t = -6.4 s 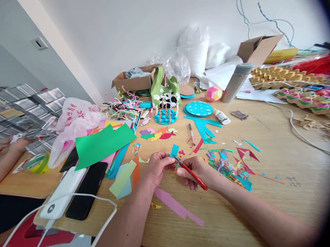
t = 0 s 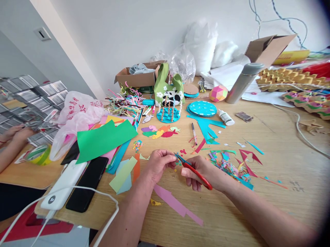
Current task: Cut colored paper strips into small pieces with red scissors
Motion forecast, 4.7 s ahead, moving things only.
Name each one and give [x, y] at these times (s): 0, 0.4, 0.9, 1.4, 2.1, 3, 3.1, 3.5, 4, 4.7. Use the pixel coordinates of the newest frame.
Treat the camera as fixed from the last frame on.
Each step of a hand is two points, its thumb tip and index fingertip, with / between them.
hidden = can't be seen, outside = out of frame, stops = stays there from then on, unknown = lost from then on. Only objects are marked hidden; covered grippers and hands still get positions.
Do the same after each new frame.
right hand: [178, 174]/[186, 178] [178, 174]/[188, 180] [178, 173]/[187, 178] [177, 173]/[187, 179] [178, 166]/[182, 178] [178, 170]/[187, 178] stops

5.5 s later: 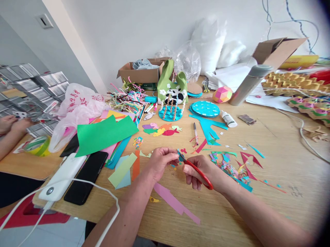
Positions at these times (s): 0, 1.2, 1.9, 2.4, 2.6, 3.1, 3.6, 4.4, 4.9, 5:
red-handled scissors: [194, 167] [194, 167] [193, 167] [193, 168] [194, 168] [193, 168] [199, 160] [206, 153] [201, 157] [201, 158]
small blue paper strip: [180, 158] [180, 158] [178, 160] [177, 160] [176, 160] [174, 160] [174, 159] [185, 152] [183, 153] [182, 155]
left hand: [180, 156]/[179, 156] [181, 156]/[178, 156] [180, 156]/[178, 157] [179, 155]/[178, 156] [178, 155]/[178, 156] [177, 154]/[176, 155] [177, 153]/[175, 156] [174, 158]/[175, 159] [184, 157]/[182, 155] [185, 159]/[182, 158]
right hand: [179, 170]/[188, 175] [178, 171]/[188, 177] [178, 171]/[188, 176] [178, 171]/[189, 176] [177, 171]/[188, 177] [177, 174]/[190, 177] [179, 162]/[189, 164] [189, 151]/[193, 152] [184, 157]/[190, 156] [183, 158]/[190, 156]

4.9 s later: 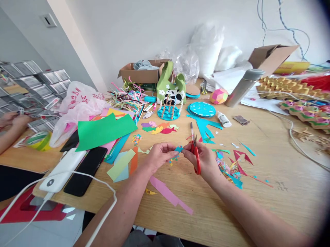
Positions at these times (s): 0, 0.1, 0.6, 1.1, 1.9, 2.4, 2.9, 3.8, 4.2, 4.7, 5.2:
red-handled scissors: [195, 152] [195, 153] [202, 149] [207, 147] [202, 154] [203, 153] [207, 149] [192, 152] [214, 142] [247, 146] [239, 145]
small blue paper strip: [179, 149] [178, 150] [177, 152] [158, 135] [163, 139] [165, 140] [168, 143] [174, 148] [166, 142] [161, 140] [183, 161]
left hand: [180, 152]/[178, 151] [180, 154]/[178, 154] [178, 154]/[177, 153] [159, 135]/[157, 136] [164, 138]/[162, 135] [167, 141]/[162, 131] [170, 144]/[167, 140] [179, 151]/[175, 146] [170, 144]/[168, 143] [167, 143]/[164, 141] [183, 164]/[188, 162]
right hand: [179, 152]/[185, 151] [178, 153]/[185, 152] [185, 145]/[188, 149] [193, 141]/[194, 145] [190, 146]/[194, 148] [194, 145]/[197, 148] [195, 140]/[197, 144] [177, 153]/[183, 153] [196, 137]/[197, 142] [232, 133]/[233, 138] [229, 136]/[235, 140]

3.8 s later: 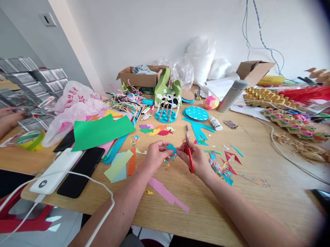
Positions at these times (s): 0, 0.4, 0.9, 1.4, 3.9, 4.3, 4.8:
red-handled scissors: [189, 152] [208, 142] [237, 146] [230, 146] [213, 154] [202, 157] [200, 157]
small blue paper strip: [172, 148] [164, 143] [160, 140] [180, 161] [166, 140] [180, 154] [180, 155]
left hand: [176, 152]/[172, 146] [168, 145]/[166, 144] [165, 143]/[162, 142] [179, 163]/[184, 162] [168, 142]/[165, 143] [182, 154]/[179, 155] [182, 154]/[180, 156]
right hand: [174, 153]/[180, 153] [192, 138]/[193, 142] [223, 135]/[225, 140] [221, 138]/[226, 141] [196, 148]/[198, 150] [184, 156]/[188, 153] [185, 155]/[188, 157]

